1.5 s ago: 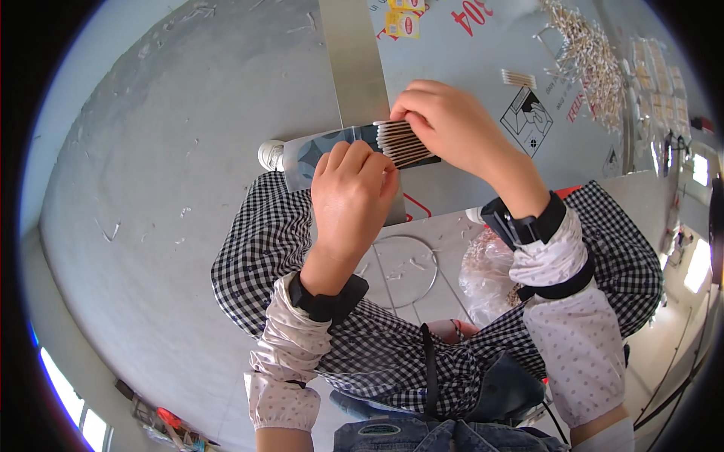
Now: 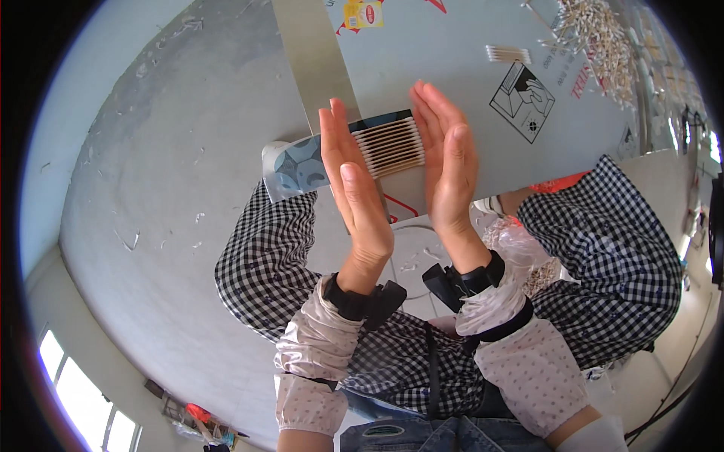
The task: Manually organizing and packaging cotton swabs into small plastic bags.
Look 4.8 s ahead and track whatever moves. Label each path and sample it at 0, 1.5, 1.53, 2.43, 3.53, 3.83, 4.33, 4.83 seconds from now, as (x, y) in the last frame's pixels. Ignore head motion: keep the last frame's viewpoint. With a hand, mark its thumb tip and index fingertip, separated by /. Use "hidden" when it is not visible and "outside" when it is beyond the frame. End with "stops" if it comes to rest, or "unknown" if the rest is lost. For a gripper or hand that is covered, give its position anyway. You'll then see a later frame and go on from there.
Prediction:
large bundle of cotton swabs: (389, 148) (383, 138) (382, 138) (371, 144) (357, 151) (359, 153) stops
small clear plastic bag: (294, 167) (326, 154) (329, 155) (334, 161) (338, 165) (341, 167) stops
left hand: (338, 166)/(323, 107) (334, 164)/(319, 118) (335, 169)/(323, 119) (348, 175)/(345, 125) (354, 174)/(350, 123) (357, 177)/(348, 128) stops
right hand: (468, 125)/(429, 87) (381, 91)/(379, 53) (383, 91)/(379, 53) (371, 94)/(364, 58) (369, 109)/(357, 67) (375, 115)/(354, 74) unknown

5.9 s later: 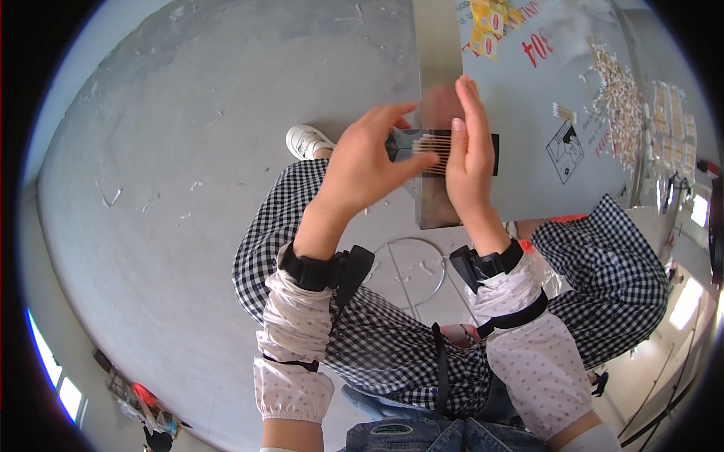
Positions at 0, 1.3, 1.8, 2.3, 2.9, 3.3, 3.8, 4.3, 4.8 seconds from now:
left hand: (427, 158)/(416, 116) (422, 153)/(406, 151) (424, 158)/(405, 149) (424, 157)/(408, 148) stops
right hand: (458, 120)/(462, 82) (456, 152)/(451, 138) (455, 152)/(450, 140) (455, 154)/(454, 143) (460, 153)/(456, 137) (472, 157)/(469, 151) (475, 161)/(476, 155) (466, 171)/(468, 162) (470, 159)/(478, 144)

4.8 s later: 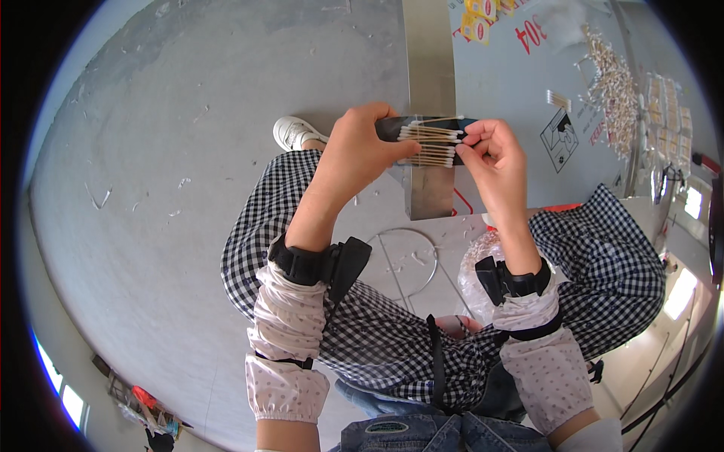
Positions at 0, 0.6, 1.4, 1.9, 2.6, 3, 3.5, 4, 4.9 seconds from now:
large bundle of cotton swabs: (431, 146) (421, 147) (411, 147) (422, 145) (420, 146) (423, 145) (424, 145) (423, 144) (417, 148)
small clear plastic bag: (391, 131) (388, 131) (390, 133) (388, 141) (388, 134) (388, 132) (390, 133) (389, 133) (394, 145)
left hand: (414, 145)/(395, 133) (416, 133)/(397, 135) (416, 139)/(397, 135) (407, 117)/(391, 136) (418, 136)/(392, 139) (419, 135)/(395, 138) (420, 136)/(396, 139) (419, 135)/(395, 138) (388, 104)/(385, 129)
right hand: (460, 147)/(469, 131) (447, 103)/(462, 77) (420, 113)/(409, 76) (469, 113)/(477, 88) (447, 141)/(452, 139) (453, 139)/(456, 131) (453, 143)/(456, 131) (501, 128)/(488, 111) (481, 133)/(468, 99)

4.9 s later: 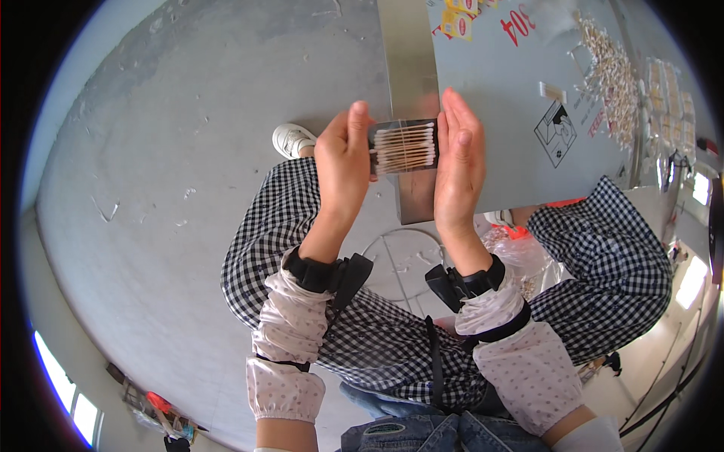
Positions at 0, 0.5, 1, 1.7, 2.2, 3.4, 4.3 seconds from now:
left hand: (373, 107)/(373, 131) (377, 115)/(367, 127) (365, 124)/(362, 130) (357, 136)/(360, 132) (369, 146)/(374, 145) (401, 150)/(382, 143) (403, 161)/(385, 147)
right hand: (467, 131)/(454, 94) (430, 134)/(447, 97) (431, 136)/(435, 100) (447, 140)/(454, 103) (443, 137)/(446, 103) (440, 144)/(457, 108) (433, 159)/(443, 124)

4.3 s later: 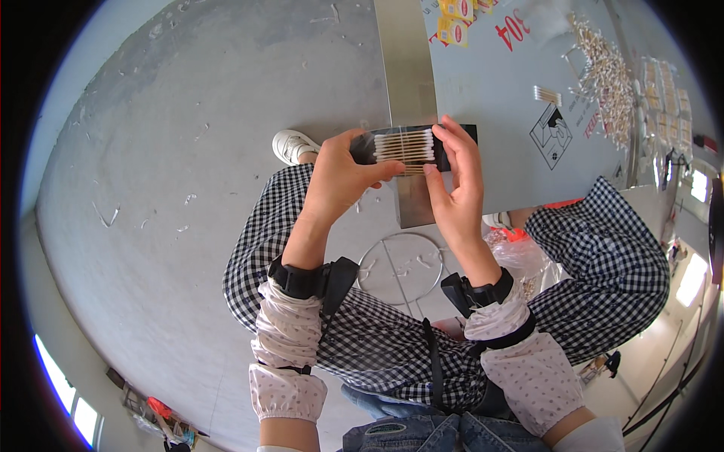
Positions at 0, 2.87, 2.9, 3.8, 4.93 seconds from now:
large bundle of cotton swabs: (404, 150) (395, 155) (395, 155) (378, 146) (378, 146)
small clear plastic bag: (379, 149) (376, 149) (375, 149) (362, 148) (362, 148)
yellow paper label: hidden (405, 154) (404, 155) (366, 148) (366, 148)
left hand: (401, 164)/(384, 151) (387, 152)/(365, 157) (387, 152)/(365, 157) (368, 215)/(360, 180) (413, 179)/(430, 130)
right hand: (430, 162)/(439, 127) (417, 143)/(426, 142) (417, 143)/(425, 141) unknown

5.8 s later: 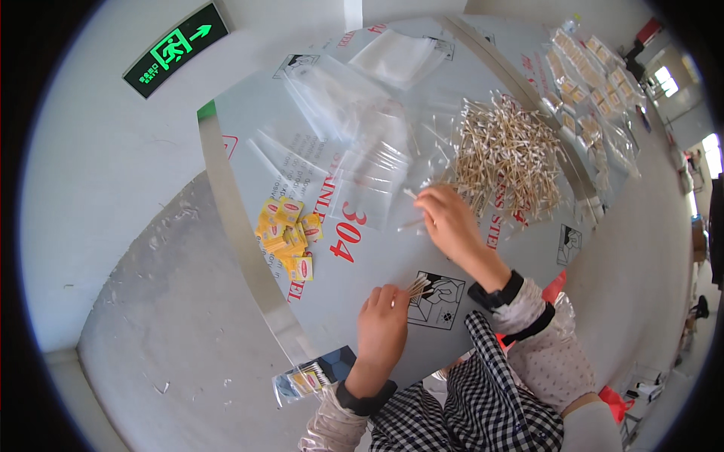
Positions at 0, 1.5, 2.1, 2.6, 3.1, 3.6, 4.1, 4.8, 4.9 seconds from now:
small bundle of cotton swabs: (414, 290) (396, 291) (407, 299) (397, 307) (402, 308) (394, 312) (396, 310) (385, 315) (385, 315)
handful of loose cotton swabs: (428, 197) (407, 275) (408, 258) (387, 289) (393, 283) stops
a few cotton swabs: hidden hidden hidden hidden hidden (430, 286) (448, 286) hidden hidden
left hand: (401, 306)/(405, 297) (369, 289)/(372, 275) (387, 323)/(388, 311) (378, 330)/(379, 316) (425, 327)/(379, 285) (428, 330)/(377, 289) (421, 326)/(379, 287) (391, 352)/(392, 344) (387, 349)/(386, 341)
right hand: (427, 212)/(420, 203) (420, 286)/(415, 255) (437, 255)/(432, 247) (420, 287)/(410, 282) (422, 291)/(415, 288) (455, 281)/(453, 280) (470, 277)/(466, 275) (582, 294)/(582, 283) (574, 307)/(577, 292)

